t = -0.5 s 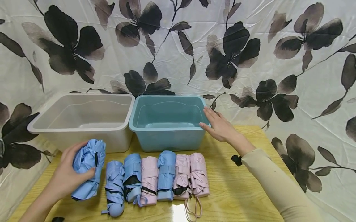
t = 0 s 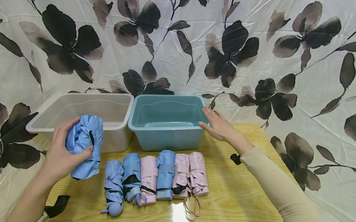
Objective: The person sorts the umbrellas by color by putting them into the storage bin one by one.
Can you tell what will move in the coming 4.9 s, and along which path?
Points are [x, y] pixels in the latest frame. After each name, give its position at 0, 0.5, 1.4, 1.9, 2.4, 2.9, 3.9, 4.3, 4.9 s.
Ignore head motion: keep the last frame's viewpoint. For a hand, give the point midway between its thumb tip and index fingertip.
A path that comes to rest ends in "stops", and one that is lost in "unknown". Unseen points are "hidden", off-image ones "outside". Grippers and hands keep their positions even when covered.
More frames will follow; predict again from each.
loosely folded blue umbrella: [87, 146] [95, 110] [115, 104] [120, 110] [121, 115] [120, 120] stops
left hand: [82, 133] [87, 99] [109, 95] [116, 104] [119, 113] [123, 118] [113, 110] [105, 121] [111, 155]

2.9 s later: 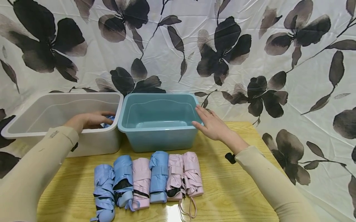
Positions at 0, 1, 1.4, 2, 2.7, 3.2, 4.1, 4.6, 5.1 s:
periwinkle blue umbrella with round handle: [104, 192] [104, 192] [104, 192] [104, 192] [105, 193] [104, 193] [98, 185] [95, 167] [86, 137]
left hand: [112, 119] [101, 111] [92, 124] [99, 160] [106, 171] [103, 171] [94, 164] [89, 148] [76, 120]

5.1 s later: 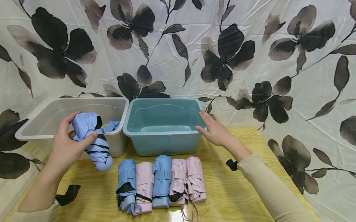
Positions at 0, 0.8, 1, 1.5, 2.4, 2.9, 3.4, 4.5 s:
periwinkle blue umbrella with round handle: [93, 139] [90, 106] [90, 106] [92, 116] [100, 123] [101, 125] [96, 128] [96, 128]
left hand: [84, 123] [82, 89] [84, 91] [89, 106] [97, 120] [96, 122] [97, 112] [103, 124]

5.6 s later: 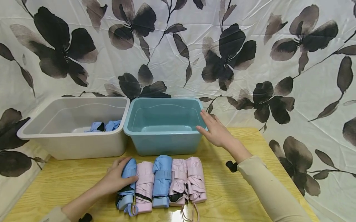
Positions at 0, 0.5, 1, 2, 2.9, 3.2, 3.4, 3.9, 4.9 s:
blue umbrella with black lining showing: [127, 184] [126, 185] [125, 182] [119, 161] [85, 111] [78, 104] [75, 103] [73, 114] hidden
left hand: [131, 165] [131, 166] [128, 163] [117, 142] [79, 94] [74, 87] [70, 88] [71, 101] unknown

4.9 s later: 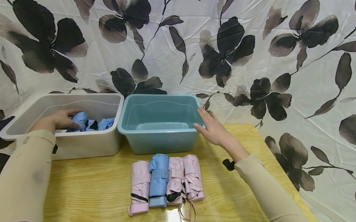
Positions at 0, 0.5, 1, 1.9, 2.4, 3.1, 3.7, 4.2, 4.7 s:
pink umbrella with black stripe: [140, 186] [140, 186] [140, 186] [140, 186] [140, 186] [140, 186] [139, 188] [136, 189] [136, 177]

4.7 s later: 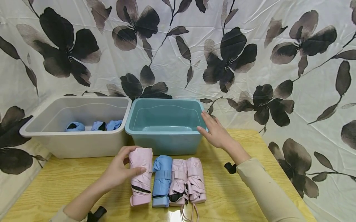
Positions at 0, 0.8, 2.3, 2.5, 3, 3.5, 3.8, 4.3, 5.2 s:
pink umbrella with black stripe: [141, 176] [156, 118] [159, 124] [160, 125] [158, 127] stops
left hand: [139, 157] [146, 103] [154, 122] [154, 123] [156, 124] [160, 115] [159, 112] [154, 125] [158, 162]

